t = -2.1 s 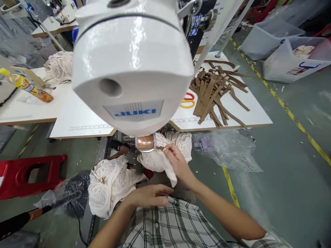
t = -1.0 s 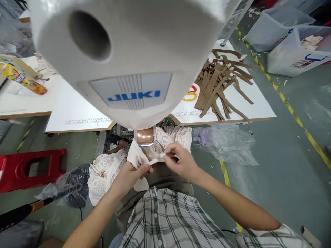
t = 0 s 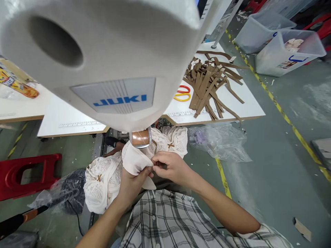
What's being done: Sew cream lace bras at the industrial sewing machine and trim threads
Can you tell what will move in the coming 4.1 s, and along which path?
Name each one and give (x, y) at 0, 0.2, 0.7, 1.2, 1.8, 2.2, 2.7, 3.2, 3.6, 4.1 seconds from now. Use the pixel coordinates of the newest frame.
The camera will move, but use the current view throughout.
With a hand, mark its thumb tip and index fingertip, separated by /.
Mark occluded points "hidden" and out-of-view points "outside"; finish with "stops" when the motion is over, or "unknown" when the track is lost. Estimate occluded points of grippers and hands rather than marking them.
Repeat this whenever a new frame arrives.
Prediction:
cream lace bra with brown straps: (145, 157) (145, 158) (146, 155) (149, 153) (150, 154) (147, 156) (133, 149) (137, 147) stops
left hand: (151, 166)/(151, 169) (152, 167)/(151, 171) (152, 165)/(152, 156) (156, 165)/(153, 165) (157, 161)/(152, 164) (119, 178)/(135, 163) (127, 191)/(111, 152) (139, 161)/(142, 145) (138, 157)/(143, 141) (141, 154)/(144, 137)
right hand: (156, 167)/(156, 170) (156, 168)/(156, 172) (160, 164)/(159, 160) (159, 166)/(157, 161) (158, 164)/(157, 167) (161, 164)/(156, 163) (151, 146)/(154, 147) (147, 142)/(155, 139) (148, 139)/(149, 141) (151, 134)/(146, 137)

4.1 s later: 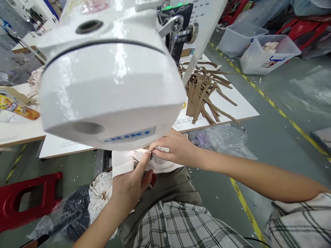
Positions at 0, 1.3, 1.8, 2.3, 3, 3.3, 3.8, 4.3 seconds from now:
cream lace bra with brown straps: (142, 160) (148, 163) (154, 166) (157, 158) (154, 158) (149, 158) (174, 164) (160, 158)
left hand: (146, 168)/(147, 151) (149, 166)/(142, 149) (148, 164)/(141, 149) (151, 163)/(143, 146) (150, 164)/(140, 147) (163, 177)/(141, 158) (169, 193)/(169, 178) (163, 167)/(165, 179)

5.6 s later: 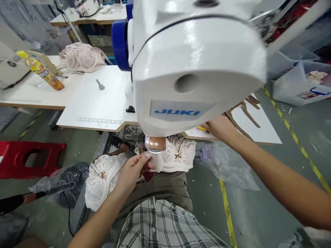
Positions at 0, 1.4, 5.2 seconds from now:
cream lace bra with brown straps: (155, 160) (151, 161) (159, 151)
red and yellow scissors: (203, 127) (166, 178) (205, 107)
left hand: (148, 155)/(151, 163) (145, 159)/(143, 168) (158, 158)/(154, 140)
right hand: (199, 117)/(201, 116) (167, 185)/(161, 168) unknown

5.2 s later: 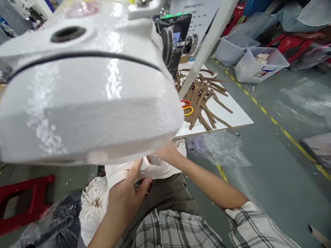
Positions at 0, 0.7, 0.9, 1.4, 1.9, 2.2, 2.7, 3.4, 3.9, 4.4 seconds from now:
cream lace bra with brown straps: (145, 169) (142, 166) (143, 166) (147, 167) (154, 179) (170, 174) (160, 173) (159, 173) (158, 176) (158, 173)
left hand: (146, 177)/(138, 157) (145, 173)/(132, 157) (145, 173)/(130, 156) (143, 171)/(130, 154) unknown

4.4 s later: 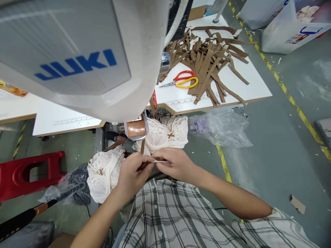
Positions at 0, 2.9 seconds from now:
cream lace bra with brown straps: (154, 143) (147, 136)
left hand: (151, 162)/(153, 161) (137, 142)/(129, 125)
right hand: (157, 161)/(154, 162) outside

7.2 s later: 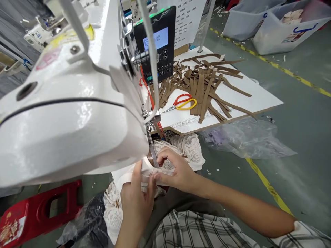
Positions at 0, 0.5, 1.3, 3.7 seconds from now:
cream lace bra with brown straps: (147, 171) (146, 171) (179, 181) (223, 163)
left hand: (152, 176)/(139, 159) (150, 175)/(130, 159) (168, 204)/(170, 189) (136, 174)/(137, 163)
right hand: (154, 175)/(158, 165) (157, 177)/(161, 168) (183, 192)/(193, 200) outside

